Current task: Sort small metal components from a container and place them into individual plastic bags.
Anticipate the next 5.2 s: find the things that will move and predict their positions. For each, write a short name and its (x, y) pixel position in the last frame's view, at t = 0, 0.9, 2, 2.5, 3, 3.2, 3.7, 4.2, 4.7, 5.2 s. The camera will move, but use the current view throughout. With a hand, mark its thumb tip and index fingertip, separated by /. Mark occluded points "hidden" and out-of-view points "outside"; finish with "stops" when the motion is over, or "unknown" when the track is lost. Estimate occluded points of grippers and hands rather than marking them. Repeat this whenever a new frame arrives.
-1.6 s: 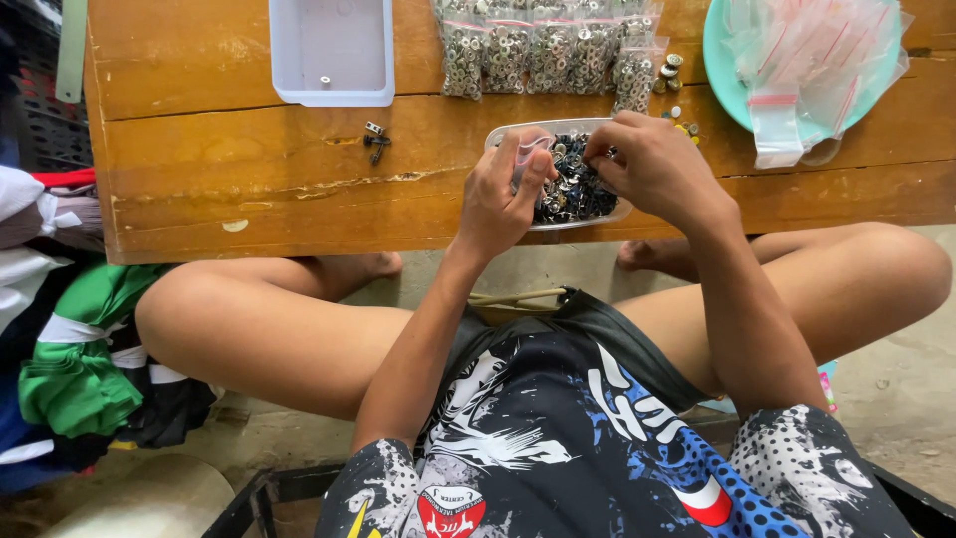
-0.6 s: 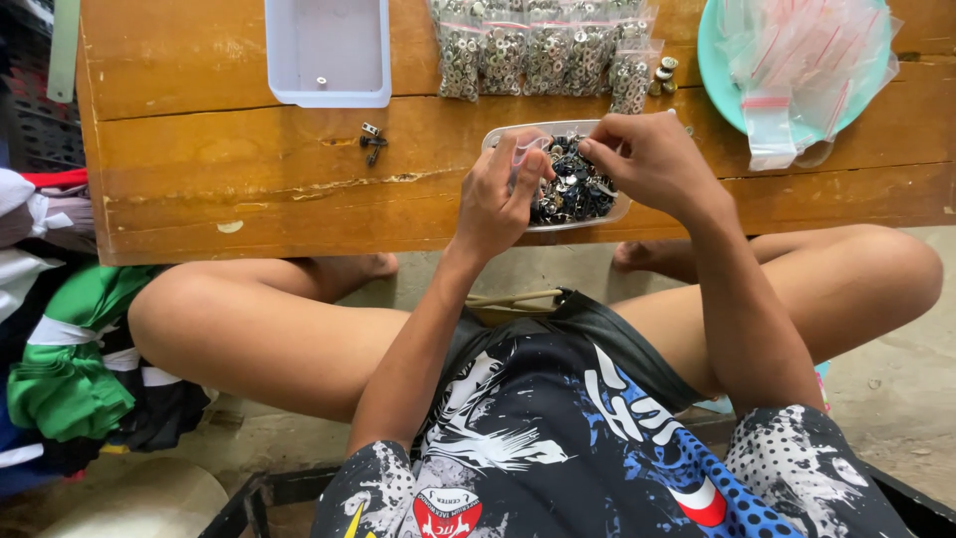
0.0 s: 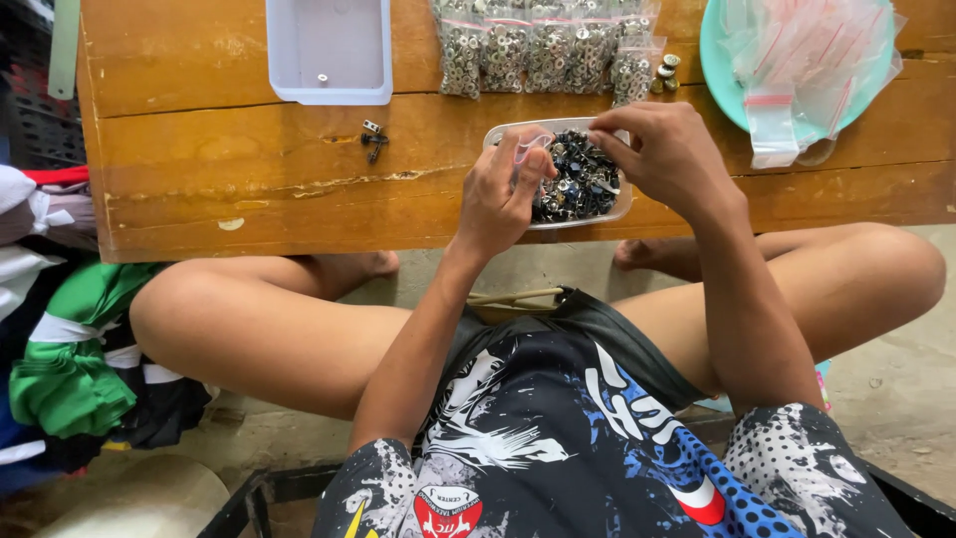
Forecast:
small clear zip bag with red stripe: (530, 154) (541, 157) (532, 153) (533, 154) (543, 163) (549, 167) (535, 162) stops
small silver metal clasp: hidden hidden hidden hidden (603, 134) (576, 145) hidden hidden hidden hidden
left hand: (540, 154)/(550, 144) (557, 162)/(556, 148) (545, 151)/(557, 148) (545, 153)/(558, 149) (569, 172)/(558, 153) (586, 189)/(558, 151) (557, 164)/(553, 151) stops
right hand: (589, 136)/(590, 131) (608, 133)/(607, 131) (586, 181)/(590, 170) (597, 194)/(595, 182) (602, 139)/(588, 129) (588, 143)/(583, 142) (594, 142)/(587, 119) (584, 178)/(570, 150) (607, 207)/(584, 157) (596, 191)/(583, 157)

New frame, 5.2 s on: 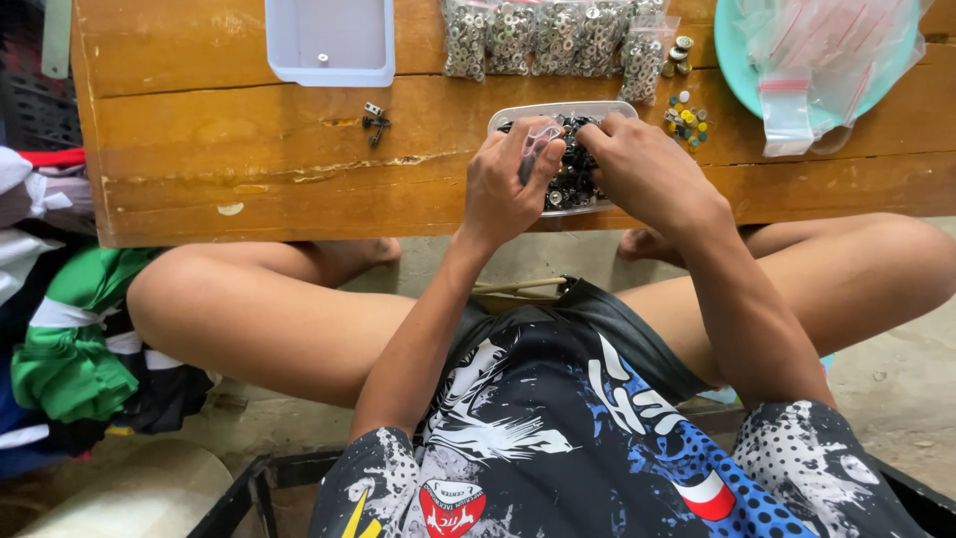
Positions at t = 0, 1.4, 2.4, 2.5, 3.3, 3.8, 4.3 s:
small clear zip bag with red stripe: (538, 149) (540, 152) (555, 163) (554, 163) (548, 154) stops
left hand: (559, 148)/(557, 134) (573, 155)/(560, 131) (584, 172)/(570, 154) (584, 172)/(569, 152) (569, 186)/(568, 126) (577, 181)/(570, 157) (556, 167)/(561, 154)
right hand: (603, 177)/(591, 142) (592, 160)/(594, 150) (577, 145)/(570, 138) (575, 148)/(569, 140) (569, 159)/(565, 127) (582, 138)/(580, 138) (573, 145)/(570, 138)

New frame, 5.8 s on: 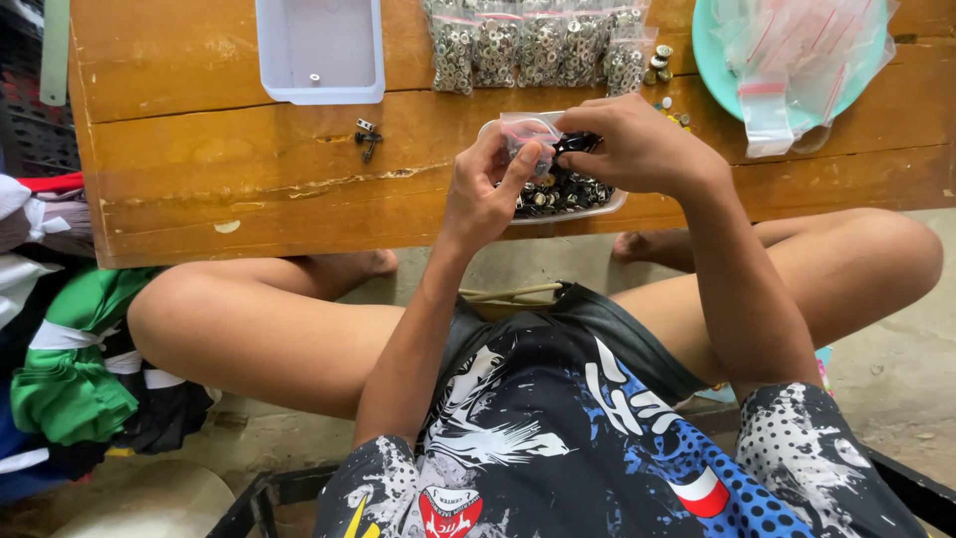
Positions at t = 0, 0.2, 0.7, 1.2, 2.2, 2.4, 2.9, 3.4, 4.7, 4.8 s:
small clear zip bag with red stripe: (529, 143) (529, 140) (528, 135) (522, 135) (501, 132) (502, 132) (502, 132) (503, 133) (469, 135) (473, 135)
left hand: (538, 144)/(545, 129) (534, 145)/(543, 134) (535, 139)/(540, 131) (531, 136)/(538, 131) (502, 130)/(518, 121) (502, 131)/(518, 119) (503, 131)/(519, 120) (504, 132)/(519, 123) (481, 132)/(479, 113) (480, 132)/(474, 120)
right hand: (571, 157)/(555, 139) (581, 144)/(559, 134) (566, 191)/(569, 152) (574, 173)/(559, 148) (568, 161)/(541, 150) (582, 154)/(560, 157) (551, 202)/(554, 191) (636, 109)/(644, 101) (559, 176)/(556, 163) (571, 164)/(568, 160)

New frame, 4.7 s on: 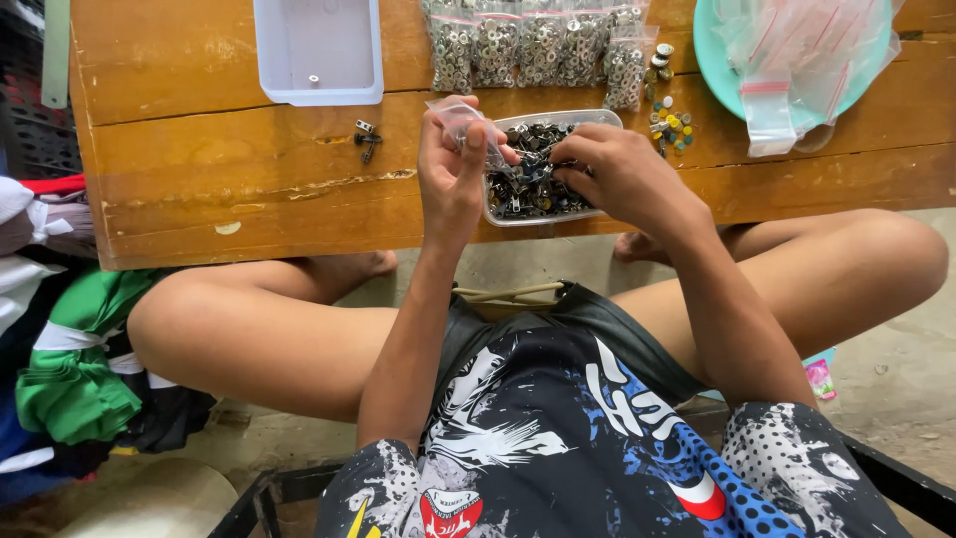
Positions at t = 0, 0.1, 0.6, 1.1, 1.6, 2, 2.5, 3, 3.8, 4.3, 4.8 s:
small clear zip bag with red stripe: (468, 131) (472, 131) (486, 135) (472, 127) (534, 153) (513, 148) (497, 133) stops
left hand: (479, 129)/(478, 109) (478, 128)/(473, 117) (479, 129)/(494, 119) (458, 119)/(487, 100) (552, 161)/(550, 133) (504, 137)/(522, 120) (520, 141)/(505, 110) (513, 140)/(506, 118) stops
right hand: (560, 173)/(557, 160) (572, 160)/(569, 156) (574, 146)/(573, 142) (570, 172)/(571, 168) (563, 142)/(556, 134) (577, 136)/(569, 130) (564, 189)/(556, 183) (622, 135)/(606, 125) (612, 194)/(566, 178) (609, 180)/(587, 151) (602, 187)/(582, 178)

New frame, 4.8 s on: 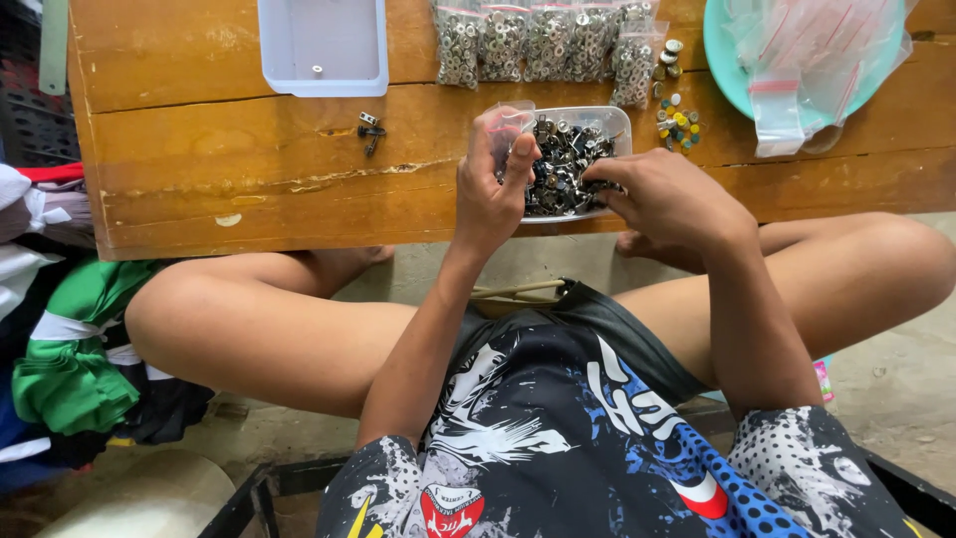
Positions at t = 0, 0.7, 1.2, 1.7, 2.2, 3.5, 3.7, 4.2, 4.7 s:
small clear zip bag with red stripe: (512, 134) (512, 135) (514, 136) (515, 136) (512, 138) (514, 139) (514, 139) (516, 137) (552, 173)
left hand: (525, 139)/(523, 117) (526, 141)/(523, 117) (529, 142)/(525, 121) (530, 142)/(526, 121) (528, 144)/(525, 123) (529, 146)/(526, 124) (530, 143)/(526, 122) (534, 144)/(530, 122) (584, 187)/(569, 148)
right hand: (609, 191)/(589, 181) (613, 148)/(593, 130) (619, 145)/(611, 135) (602, 161)/(589, 129) (632, 192)/(601, 178) (619, 152)/(614, 146) (603, 142)/(604, 143) (612, 146)/(614, 151) (607, 138)/(610, 133)

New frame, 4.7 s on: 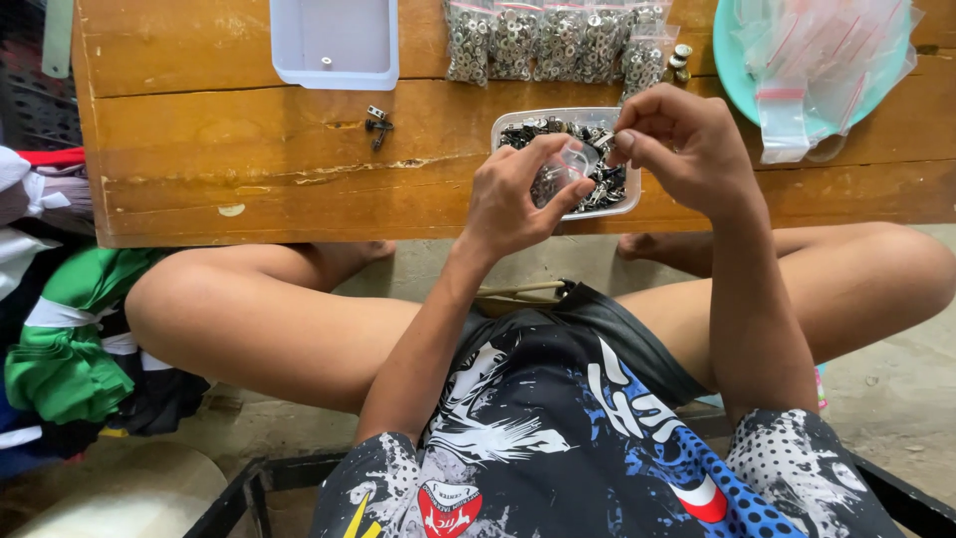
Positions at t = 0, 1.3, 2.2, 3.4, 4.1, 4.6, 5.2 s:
small clear zip bag with red stripe: (560, 172) (534, 154) (536, 155) (541, 158) (518, 150) (520, 132) (514, 139)
left hand: (591, 187)/(577, 148) (562, 159)/(549, 121) (563, 156)/(555, 119) (570, 163)/(562, 131) (536, 147)/(533, 126) (543, 157)/(514, 98) (531, 145)/(523, 124)
right hand: (616, 139)/(619, 133) (608, 145)/(614, 136) (608, 159)/(613, 153) (594, 151)/(604, 143) (578, 170)/(565, 159) (572, 191)/(572, 167) (586, 156)/(575, 136)

